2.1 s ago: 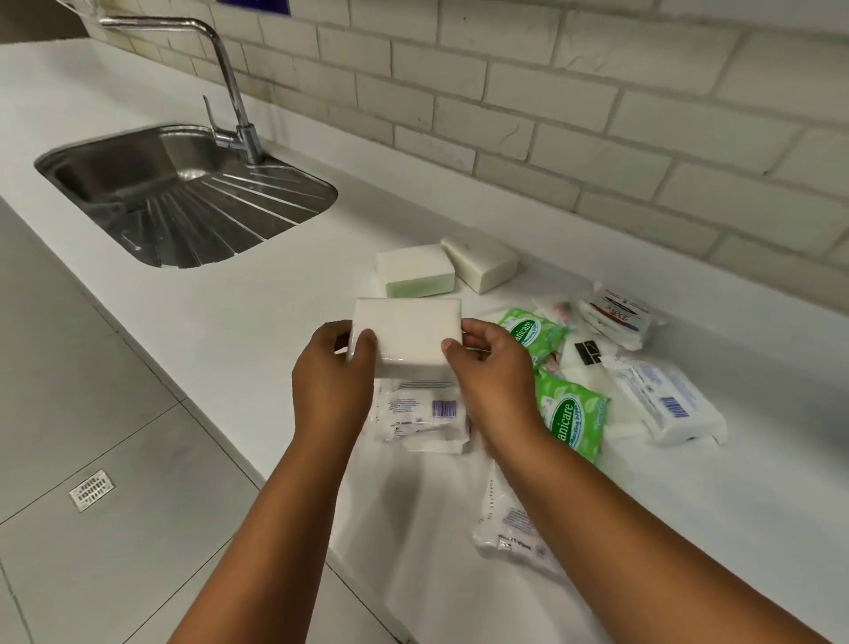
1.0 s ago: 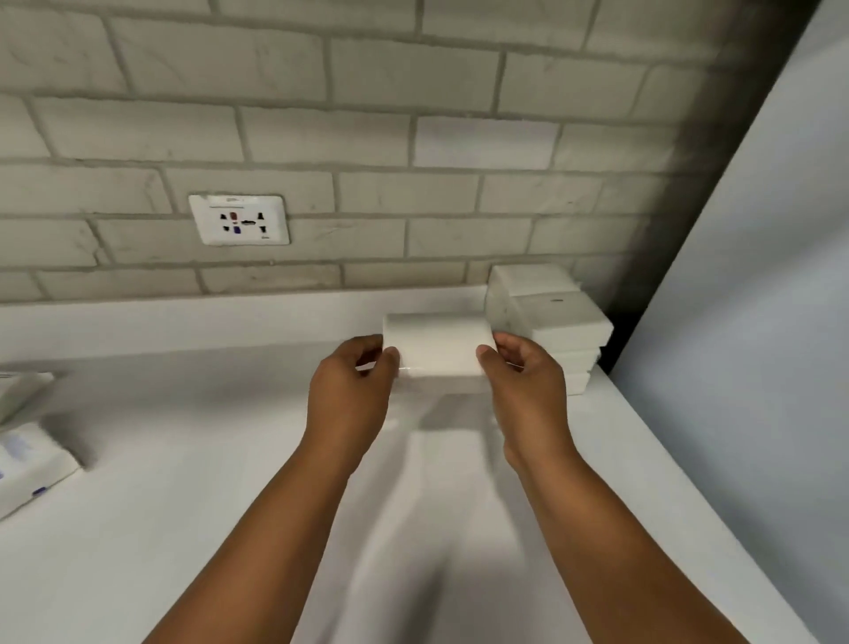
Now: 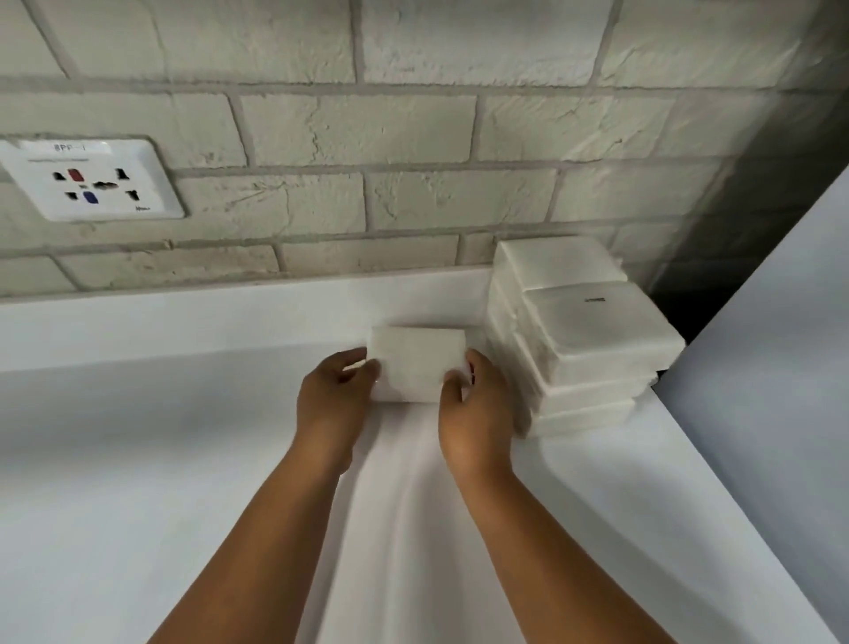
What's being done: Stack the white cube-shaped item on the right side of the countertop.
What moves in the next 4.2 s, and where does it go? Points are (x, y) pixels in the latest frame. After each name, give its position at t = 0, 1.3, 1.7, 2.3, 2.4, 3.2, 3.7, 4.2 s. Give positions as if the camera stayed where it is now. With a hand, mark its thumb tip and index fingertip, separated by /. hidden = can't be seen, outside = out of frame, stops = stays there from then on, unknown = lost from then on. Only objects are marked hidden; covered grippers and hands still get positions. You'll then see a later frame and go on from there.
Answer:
white wrapped tissue block: (418, 364) (446, 353) stops
left hand: (377, 361)/(375, 348) (345, 357)/(341, 357) (26, 445)/(51, 447) outside outside outside outside outside
right hand: (454, 372)/(463, 354) (367, 404)/(398, 362) (52, 495)/(118, 407) outside outside outside outside outside

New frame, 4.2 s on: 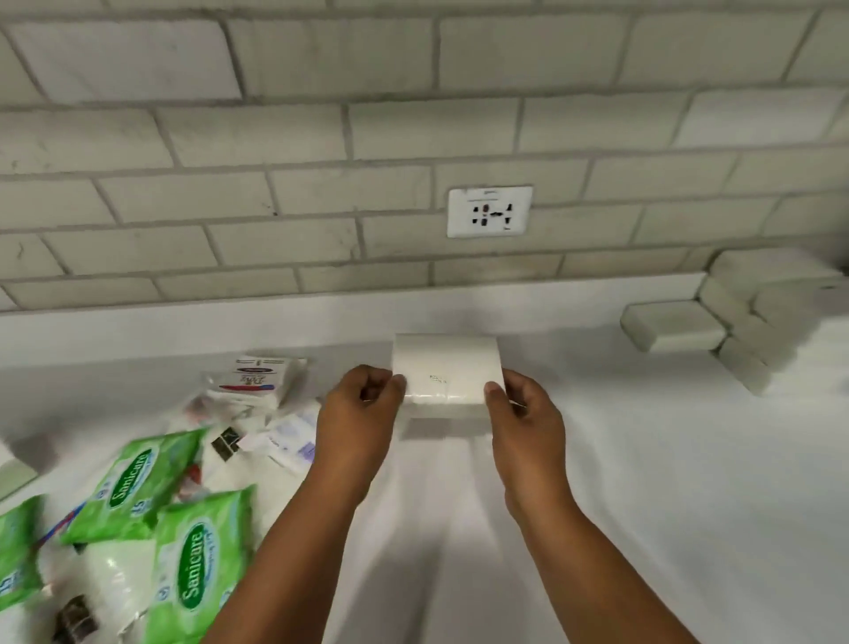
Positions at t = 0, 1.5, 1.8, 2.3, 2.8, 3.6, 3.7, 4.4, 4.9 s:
white wrapped tissue block: (447, 373) (713, 300) stops
white wrapped tissue block: (12, 469) (12, 469) (12, 469) (12, 469) (12, 469) outside outside (128, 402) (468, 356)
left hand: (397, 376)/(400, 385) (672, 301)/(661, 307) (671, 297)/(657, 311) (569, 348)/(563, 361) (254, 413)/(256, 432) outside outside (30, 420)/(25, 422) (427, 359)/(416, 354)
right hand: (490, 381)/(488, 371) (692, 343)/(719, 319) (697, 346)/(717, 327) (598, 385)/(594, 350) (300, 447)/(308, 405) outside outside/(5, 448) (137, 399)/(151, 385) (511, 362)/(518, 353)

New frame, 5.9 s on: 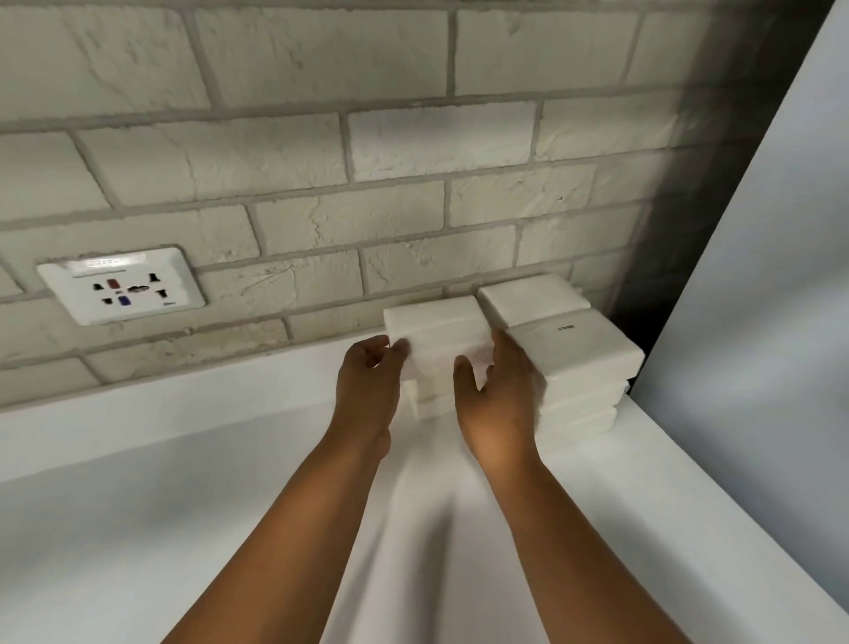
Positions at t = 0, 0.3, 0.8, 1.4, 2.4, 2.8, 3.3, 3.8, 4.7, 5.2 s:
white wrapped tissue block: (435, 406) (435, 406) (441, 405) (447, 403) (451, 403) (441, 405) (427, 407) (419, 408) stops
white wrapped tissue block: (434, 388) (434, 388) (434, 388) (455, 378) (456, 377) (445, 378) (433, 382) (422, 385) (415, 387) (415, 387)
white wrapped tissue block: (438, 335) (441, 329) (450, 327) (446, 330) (446, 329) (434, 330) (424, 333) (413, 336) stops
left hand: (408, 339)/(396, 340) (408, 334)/(397, 337) (421, 332)/(406, 341) (383, 349)/(412, 352) (387, 365)/(414, 359) (381, 365)/(406, 366) (370, 357)/(399, 361) (367, 351)/(392, 353) (436, 493)/(460, 484) (507, 395)/(505, 383)
right hand: (458, 356)/(493, 323) (449, 364)/(498, 331) (445, 386)/(478, 357) (460, 411)/(479, 373) (457, 415)/(484, 375) (456, 415)/(470, 379) (448, 391)/(466, 374) (450, 396)/(450, 382) (506, 489)/(511, 462) (692, 412)/(653, 402)

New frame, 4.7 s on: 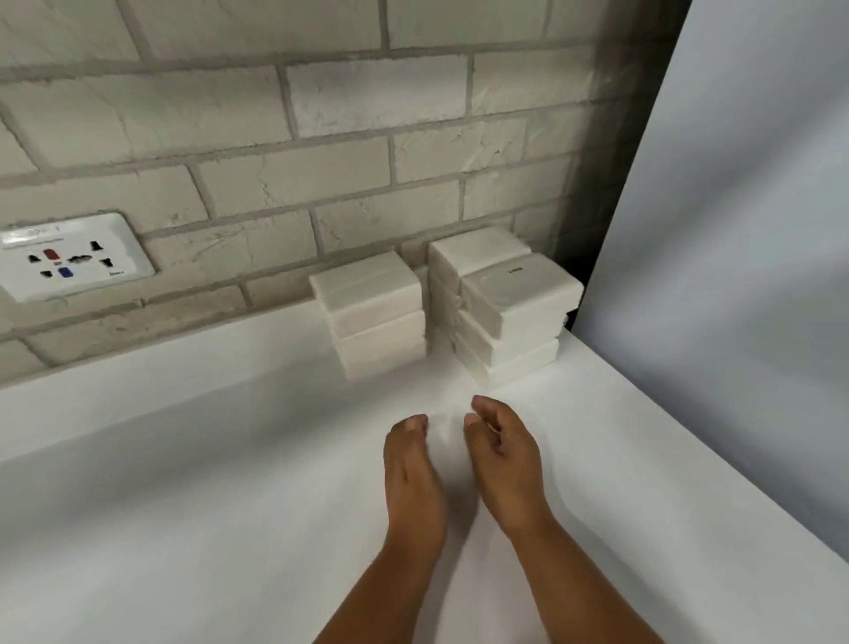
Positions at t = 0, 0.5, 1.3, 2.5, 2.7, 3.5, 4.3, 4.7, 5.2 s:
white wrapped tissue block: (385, 361) (385, 361) (385, 361) (385, 361) (385, 361) (385, 361) (386, 360) (394, 390) (511, 474)
white wrapped tissue block: (379, 339) (379, 339) (379, 339) (379, 339) (379, 339) (379, 339) (382, 337) (390, 365) (511, 450)
white wrapped tissue block: (366, 292) (366, 292) (366, 292) (366, 292) (366, 292) (366, 292) (370, 290) (378, 317) (496, 392)
left hand: (408, 425)/(429, 416) (465, 336)/(463, 328) (458, 312)/(461, 310) (495, 315)/(476, 315) (492, 315)/(463, 312) (448, 323)/(438, 307) (326, 297)/(365, 296) (325, 318)/(359, 320) (437, 412)/(470, 398)
right hand: (471, 415)/(474, 393) (622, 333)/(591, 331) (537, 299)/(531, 304) (572, 316)/(556, 305) (581, 310)/(565, 296) (596, 305)/(594, 280) (425, 278)/(417, 285) (437, 307)/(429, 302) (576, 380)/(518, 381)

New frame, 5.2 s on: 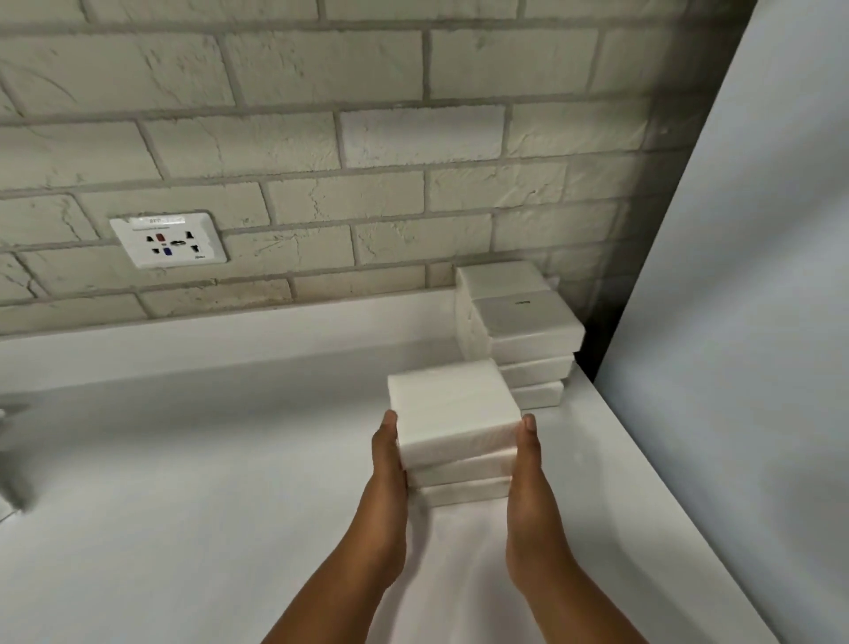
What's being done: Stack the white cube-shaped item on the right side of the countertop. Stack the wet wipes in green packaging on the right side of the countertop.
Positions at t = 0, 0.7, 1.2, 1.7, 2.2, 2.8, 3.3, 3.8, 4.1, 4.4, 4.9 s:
white wrapped tissue block: (462, 491) (570, 462) (568, 452) (558, 452) (556, 454) (554, 454) (554, 454) hidden hidden hidden hidden
white wrapped tissue block: (460, 467) (573, 437) (571, 428) (563, 431) (562, 432) (556, 426) (556, 426) hidden hidden hidden hidden
white wrapped tissue block: (454, 410) (566, 384) (562, 376) (558, 381) (554, 384) (552, 377) (552, 377) hidden hidden hidden hidden
left hand: (394, 415)/(435, 411) (512, 382)/(530, 385) (503, 376)/(513, 380) (481, 371)/(499, 357) (490, 364)/(510, 365) (413, 318)/(411, 326) (35, 434)/(63, 435) outside outside outside outside
right hand: (523, 415)/(491, 408) (646, 388)/(602, 382) (634, 385)/(588, 379) (614, 360)/(565, 371) (599, 367)/(562, 375) (538, 226)/(527, 211) (110, 438)/(143, 387) outside outside outside outside

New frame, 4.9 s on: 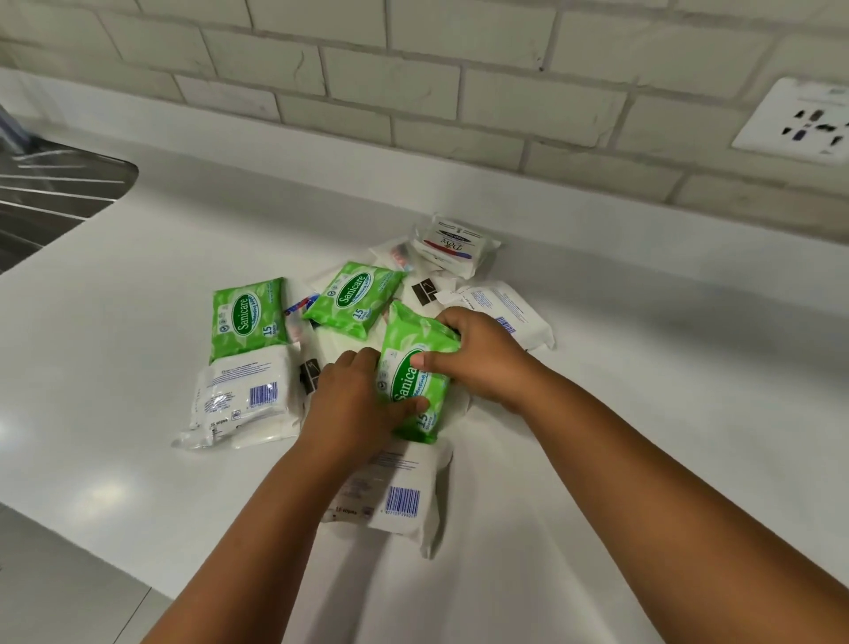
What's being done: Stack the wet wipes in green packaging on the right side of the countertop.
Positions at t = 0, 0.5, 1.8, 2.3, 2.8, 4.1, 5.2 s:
green Sanicare wet wipes pack: (415, 372) (597, 383) (734, 448) stops
green Sanicare wet wipes pack: (354, 296) (354, 296) (354, 296) (359, 296) (360, 284) (771, 424) (792, 445)
left hand: (426, 399)/(382, 375) (577, 375)/(537, 341) (500, 286)/(488, 290) (342, 279)/(316, 284) (351, 277)/(333, 274) (722, 413)/(698, 412) (523, 303)/(481, 285)
right hand: (411, 361)/(424, 340) (637, 388)/(631, 396) (563, 330)/(570, 305) (374, 293)/(387, 302) (365, 276)/(371, 286) (807, 442)/(819, 450) (554, 337)/(570, 318)

